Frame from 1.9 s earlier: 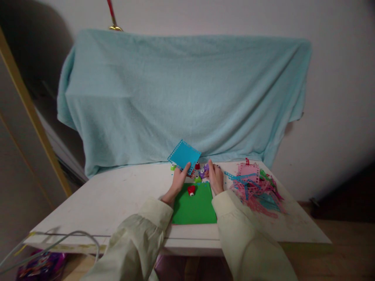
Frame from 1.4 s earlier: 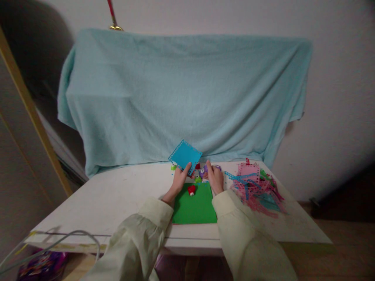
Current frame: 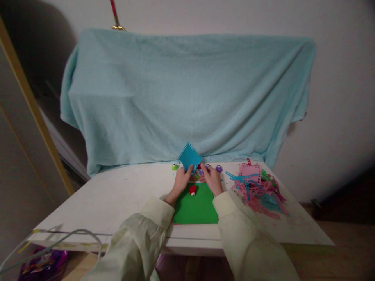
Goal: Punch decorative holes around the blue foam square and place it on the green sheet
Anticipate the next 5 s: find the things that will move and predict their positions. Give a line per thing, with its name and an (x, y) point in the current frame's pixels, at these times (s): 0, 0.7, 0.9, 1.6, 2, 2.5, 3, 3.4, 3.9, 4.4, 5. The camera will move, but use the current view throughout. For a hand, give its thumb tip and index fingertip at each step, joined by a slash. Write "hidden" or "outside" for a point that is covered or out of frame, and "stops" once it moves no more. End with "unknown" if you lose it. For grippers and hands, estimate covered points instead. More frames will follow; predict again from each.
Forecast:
right hand: (203, 165)/(201, 172) (198, 168)/(198, 172) (199, 168)/(199, 172) (205, 164)/(204, 169) (205, 165)/(204, 170) (205, 164)/(204, 170) (204, 165)/(205, 169) (203, 165)/(204, 170) (207, 164)/(206, 168) stops

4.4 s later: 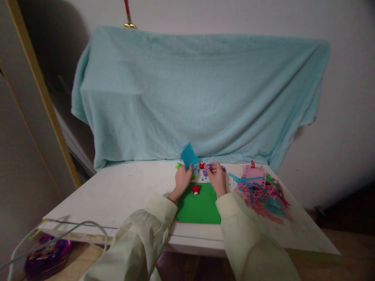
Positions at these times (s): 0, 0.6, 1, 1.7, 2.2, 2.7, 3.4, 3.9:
blue foam square: (189, 157) (189, 156) (197, 153) (200, 156) (202, 157) (205, 154) (206, 154) (202, 155)
purple craft punch: (210, 167) (209, 166) (205, 169) (203, 174) (205, 173) (206, 172) (208, 171) (205, 174)
left hand: (192, 165)/(192, 172) (191, 162)/(192, 169) (197, 163)/(196, 172) (200, 164)/(204, 175) (200, 165)/(201, 176) (191, 159)/(202, 165) (206, 170)/(207, 172) (205, 170)/(207, 175)
right hand: (206, 166)/(210, 164) (211, 163)/(209, 166) (202, 170)/(204, 168) (201, 175)/(200, 176) (209, 164)/(210, 171) (211, 164)/(211, 170) (211, 164)/(215, 172) (208, 166)/(212, 175)

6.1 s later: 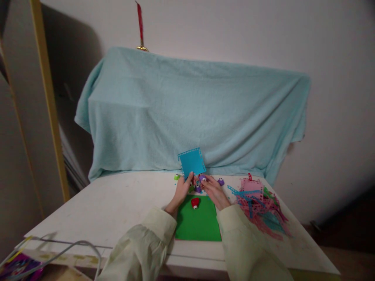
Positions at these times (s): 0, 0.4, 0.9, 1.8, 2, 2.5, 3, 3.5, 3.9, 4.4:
blue foam square: (192, 163) (197, 165) (199, 166) stops
left hand: (193, 173)/(195, 183) (195, 174)/(195, 184) (197, 176)/(195, 186) (199, 178)/(199, 188) (199, 178)/(198, 188) (200, 179)/(201, 189) (198, 177)/(199, 187) (199, 177)/(201, 186) stops
right hand: (203, 182)/(202, 176) (202, 183)/(201, 178) (202, 182)/(201, 180) (204, 180)/(201, 181) (204, 180)/(202, 181) (204, 179)/(206, 185) (203, 180)/(202, 181) (206, 178)/(204, 179) stops

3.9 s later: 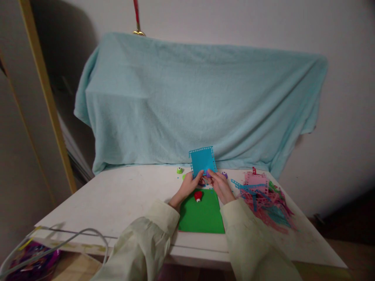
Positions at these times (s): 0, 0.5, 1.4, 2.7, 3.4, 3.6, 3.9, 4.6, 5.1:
blue foam square: (203, 161) (203, 161) (201, 162) (194, 159) (194, 159) (195, 158) (193, 158) (192, 158) (187, 157)
purple craft punch: (207, 175) (207, 175) (207, 175) (212, 172) (214, 173) (213, 173) (213, 173) (213, 174) (220, 171)
left hand: (203, 172)/(205, 181) (203, 172)/(205, 182) (205, 174)/(206, 180) (199, 170)/(197, 173) (200, 171)/(197, 175) (200, 170)/(197, 175) (199, 170)/(196, 174) (196, 168)/(195, 174) (188, 165)/(190, 171)
right hand: (209, 171)/(207, 173) (209, 171)/(208, 172) (208, 172)/(209, 175) (215, 168)/(213, 170) (216, 168)/(215, 169) (215, 168)/(214, 170) (215, 169)/(213, 169) (215, 169)/(212, 169) (222, 167)/(220, 166)

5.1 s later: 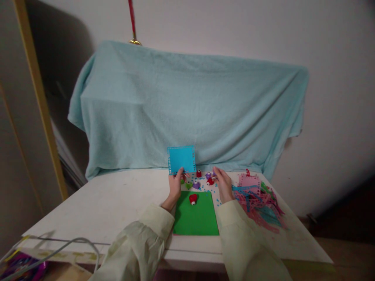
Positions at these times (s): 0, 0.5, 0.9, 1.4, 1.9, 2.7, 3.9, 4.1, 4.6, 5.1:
blue foam square: (182, 160) (185, 161) (177, 157) (159, 156) (159, 158) (182, 160) (182, 160) (181, 160) (179, 160) (190, 162)
purple craft punch: (214, 174) (227, 172) (225, 175) (216, 173) (210, 177) (203, 182) (201, 185) (201, 185) hidden hidden
red craft punch: (193, 199) (193, 199) (193, 199) (193, 199) (193, 199) (193, 199) (193, 199) (193, 199) (194, 188) (199, 178)
left hand: (183, 168)/(185, 174) (185, 169)/(187, 174) (185, 165)/(187, 169) (171, 162)/(174, 165) (171, 164)/(175, 170) (188, 169)/(191, 178) (186, 170)/(188, 179) (185, 169)/(188, 178) (184, 168)/(187, 177) (191, 172)/(191, 181)
right hand: (215, 170)/(214, 169) (230, 169)/(228, 168) (228, 169)/(229, 168) (219, 170)/(219, 171) (208, 175)/(211, 175) (199, 182)/(200, 182) (208, 184)/(209, 181) (207, 178)/(209, 173) (190, 196)/(192, 189) (196, 183)/(194, 176)

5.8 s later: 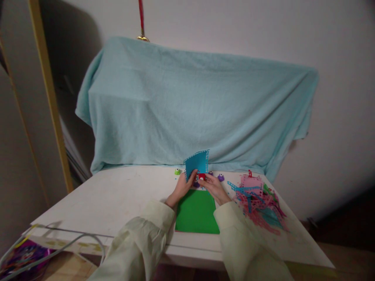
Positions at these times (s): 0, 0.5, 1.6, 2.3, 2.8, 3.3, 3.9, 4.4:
red craft punch: (202, 177) (202, 177) (204, 180) (205, 179) (204, 181) (202, 179) (204, 175) (210, 173)
left hand: (196, 172)/(195, 180) (197, 172)/(195, 180) (200, 175)/(199, 186) (201, 175)/(201, 187) (201, 175)/(204, 187) (199, 174)/(199, 182) (198, 173)/(196, 183) (197, 171)/(195, 181)
right hand: (200, 182)/(198, 174) (200, 180)/(199, 176) (205, 174)/(201, 183) (206, 174)/(203, 184) (204, 175)/(202, 185) (202, 175)/(201, 181) (206, 172)/(205, 178) (213, 169)/(210, 175)

